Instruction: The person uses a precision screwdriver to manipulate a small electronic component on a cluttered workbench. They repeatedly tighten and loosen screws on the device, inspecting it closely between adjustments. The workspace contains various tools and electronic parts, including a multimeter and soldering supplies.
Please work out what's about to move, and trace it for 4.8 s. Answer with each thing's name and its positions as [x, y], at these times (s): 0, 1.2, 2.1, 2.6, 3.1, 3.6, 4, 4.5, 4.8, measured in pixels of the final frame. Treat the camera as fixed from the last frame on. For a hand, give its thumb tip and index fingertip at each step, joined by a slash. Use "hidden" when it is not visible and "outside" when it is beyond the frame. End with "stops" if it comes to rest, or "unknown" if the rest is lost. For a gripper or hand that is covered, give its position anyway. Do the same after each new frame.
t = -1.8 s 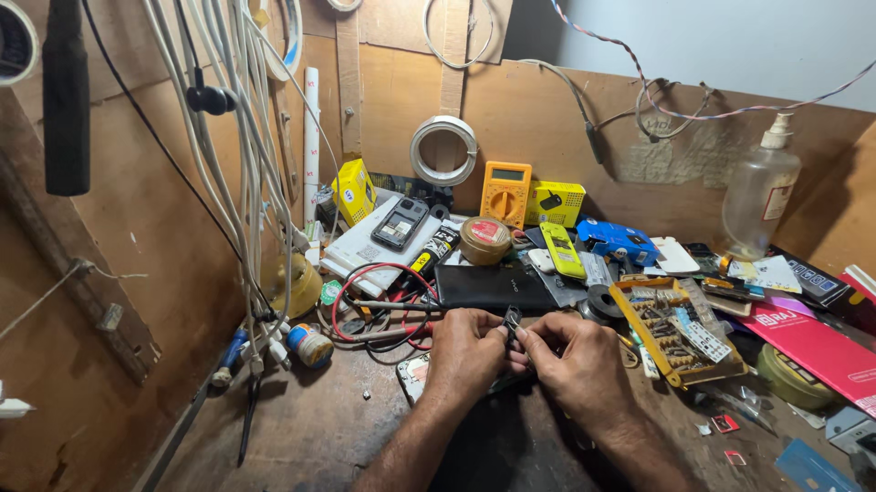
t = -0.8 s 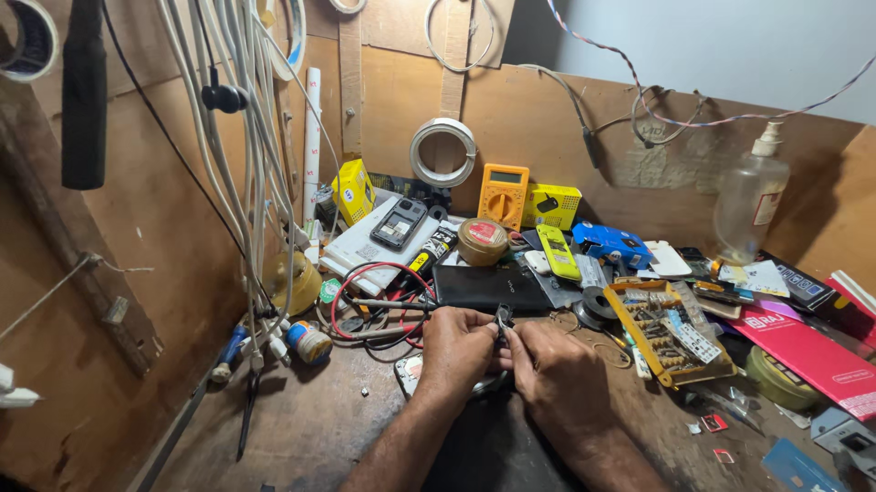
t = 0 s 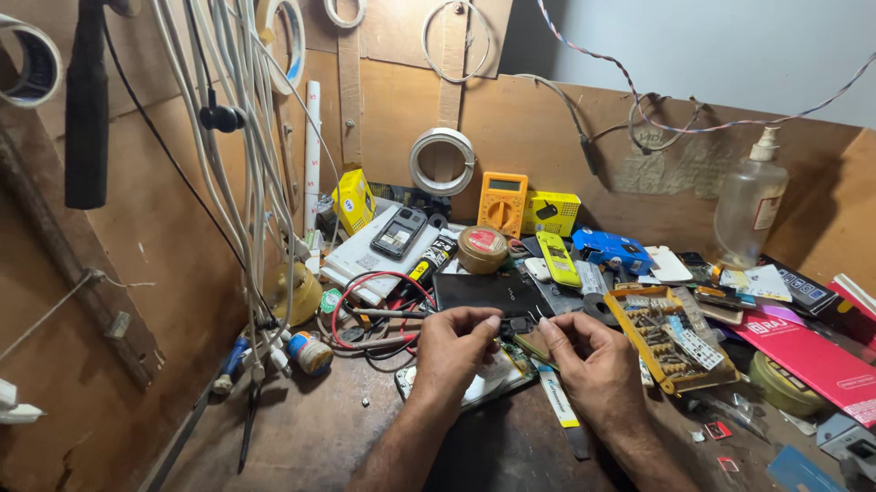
metal tweezers: [542, 318] [563, 331] [525, 332] stops
left hand: [495, 319]/[500, 319] [496, 310]/[506, 322] [484, 319]/[472, 296] [488, 322]/[473, 296] [486, 321]/[475, 296] [487, 322]/[484, 301] [488, 322]/[486, 303] stops
right hand: [544, 328]/[544, 333] [538, 334]/[532, 340] [525, 340]/[521, 334] [522, 340]/[517, 333] [521, 341]/[516, 334] [520, 337]/[516, 329] [517, 336]/[518, 330] [522, 337]/[522, 330] [524, 338]/[523, 341]

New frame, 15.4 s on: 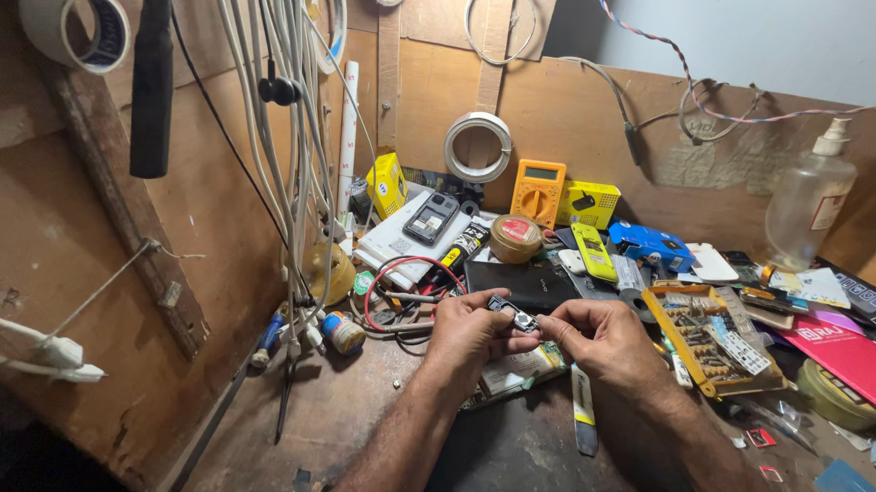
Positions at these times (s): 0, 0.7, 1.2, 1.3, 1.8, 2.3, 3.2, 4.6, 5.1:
metal tweezers: [542, 318] [543, 318] [542, 318] [542, 318] [545, 319] [538, 316] [549, 324] [545, 324] [570, 319]
right hand: [543, 325]/[544, 340] [545, 326]/[542, 342] [544, 325]/[542, 341] [545, 325]/[542, 342] [547, 325]/[544, 335] [542, 321]/[540, 333] [551, 328]/[552, 336] [550, 335]/[550, 332] [575, 325]/[579, 325]

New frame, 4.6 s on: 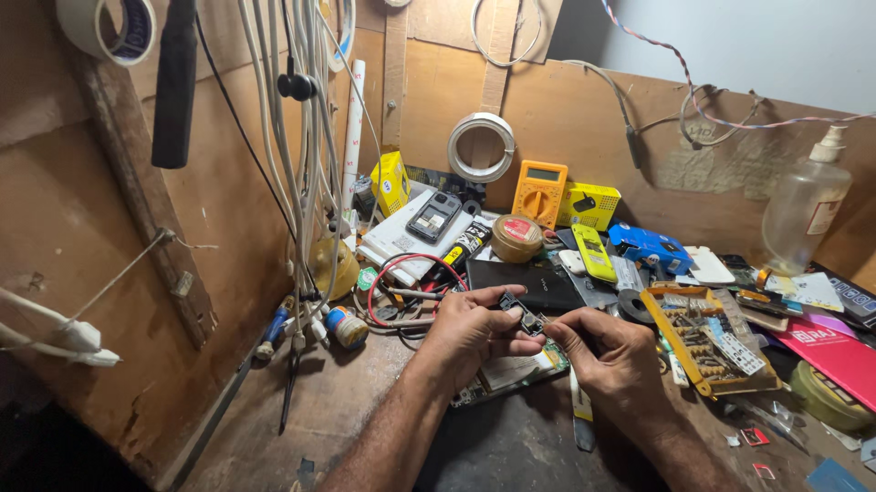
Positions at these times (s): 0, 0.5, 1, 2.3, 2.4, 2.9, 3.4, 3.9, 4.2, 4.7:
small black phone speaker module: [521, 313] [522, 308] [516, 307] [504, 301] stops
metal tweezers: [547, 323] [571, 318] [589, 319] hidden hidden hidden hidden hidden hidden hidden
yellow precision screwdriver: hidden [573, 345] [573, 345] [593, 309] [591, 308] [592, 315] [584, 327] stops
left hand: [517, 313]/[525, 290] [519, 303]/[516, 290] [515, 301]/[511, 280] [501, 299]/[493, 282] [498, 298]/[493, 279] [498, 297]/[493, 284] [503, 302]/[499, 282] stops
right hand: [552, 333]/[551, 330] [577, 324]/[580, 324] [585, 324]/[592, 313] [584, 307]/[594, 303] [582, 309]/[592, 308] [583, 309]/[590, 313] [572, 324]/[568, 322] stops

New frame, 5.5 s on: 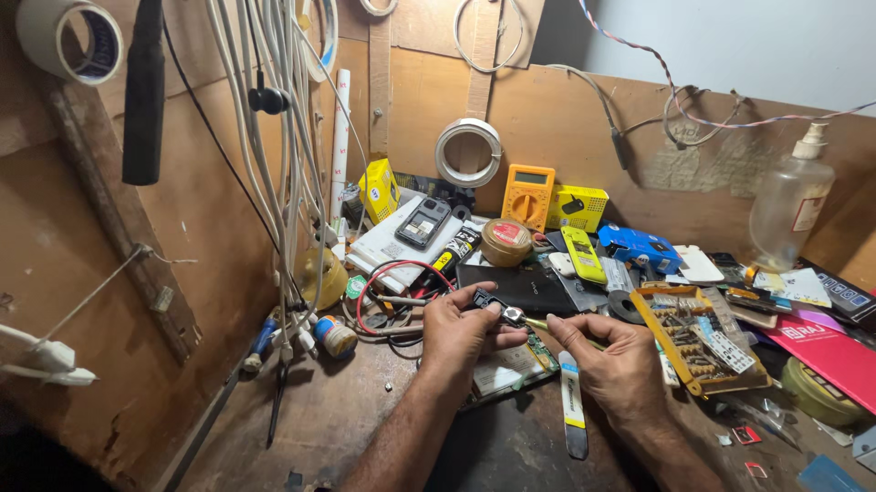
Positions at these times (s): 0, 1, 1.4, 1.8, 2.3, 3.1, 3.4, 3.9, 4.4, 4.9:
yellow precision screwdriver: [572, 336] [559, 336] [549, 343] [547, 342] [546, 341] [570, 323] [586, 334] hidden hidden hidden
left hand: [494, 306]/[494, 286] [498, 290]/[504, 298] [498, 297]/[503, 309] [498, 296]/[506, 308] [499, 297]/[506, 308] [494, 290]/[502, 302] [492, 290]/[503, 295] [498, 295]/[509, 295] stops
right hand: [554, 323]/[549, 334] [547, 331]/[545, 331] [535, 341]/[531, 330] [533, 341]/[528, 327] [536, 342]/[528, 327] [557, 326]/[558, 319] [559, 326]/[565, 308] [528, 328]/[528, 315] [524, 327]/[532, 326] [525, 324]/[532, 326]

